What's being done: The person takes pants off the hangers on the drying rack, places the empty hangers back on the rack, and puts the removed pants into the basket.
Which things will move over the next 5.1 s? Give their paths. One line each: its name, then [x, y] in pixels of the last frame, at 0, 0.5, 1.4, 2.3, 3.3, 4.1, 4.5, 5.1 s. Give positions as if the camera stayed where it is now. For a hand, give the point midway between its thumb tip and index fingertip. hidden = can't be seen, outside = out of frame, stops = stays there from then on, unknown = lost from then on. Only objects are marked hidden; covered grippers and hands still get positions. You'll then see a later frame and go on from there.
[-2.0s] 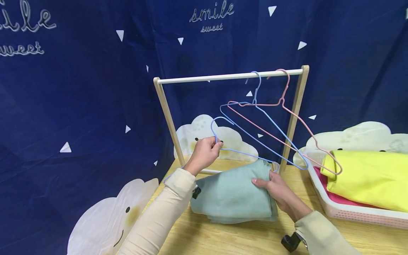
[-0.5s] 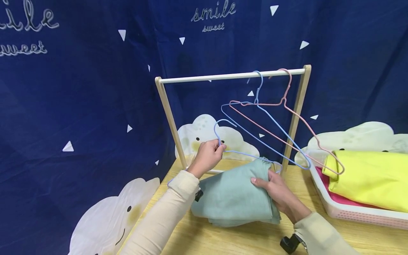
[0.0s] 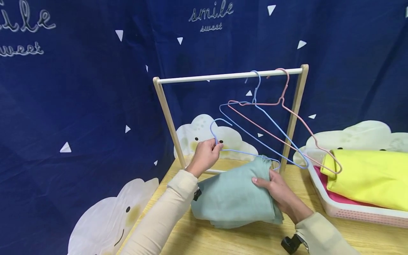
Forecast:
folded green pants: [238, 196] [237, 195] [239, 193] [238, 191] [243, 190] [247, 197] [253, 197] [266, 196]
blue wire hanger: [228, 150] [223, 148] [218, 148] [213, 149] [210, 150] [201, 161] stops
left hand: [222, 148] [217, 147] [214, 146] [208, 147] [205, 147] [202, 147] [203, 148] [200, 150]
right hand: [253, 176] [254, 176] [256, 177] [258, 177] [263, 176] [265, 175] [271, 174] [285, 174]

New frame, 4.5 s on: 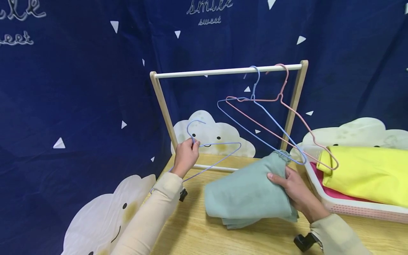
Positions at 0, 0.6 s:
folded green pants: [251, 193] [264, 193]
right hand: [269, 171] [283, 171]

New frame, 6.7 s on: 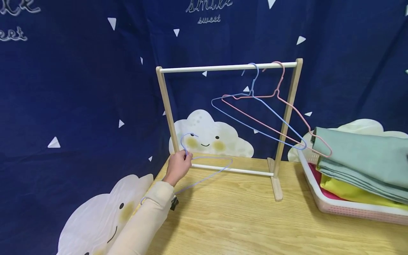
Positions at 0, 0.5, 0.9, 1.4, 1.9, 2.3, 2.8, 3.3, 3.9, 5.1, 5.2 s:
blue wire hanger: [194, 171] [194, 170] [194, 168] [195, 168] [197, 172] [200, 175] [206, 176] [204, 177] [209, 178] [220, 152] [221, 148]
left hand: [192, 158] [195, 158] [196, 157] [197, 158] [200, 159] [204, 159] [206, 160] [206, 161] [210, 161] [216, 128] [217, 125]

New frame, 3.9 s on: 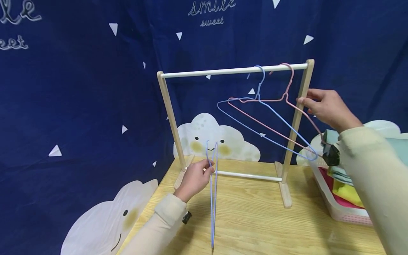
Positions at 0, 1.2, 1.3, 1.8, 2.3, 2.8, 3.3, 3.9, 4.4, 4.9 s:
blue wire hanger: [214, 184] [225, 158] [225, 154] [225, 141] [229, 132] [231, 128] [232, 128] [230, 130] [230, 129] [240, 128]
left hand: [215, 166] [220, 133] [221, 129] [220, 116] [225, 106] [227, 104] [227, 105] [226, 106] [225, 106] [221, 104]

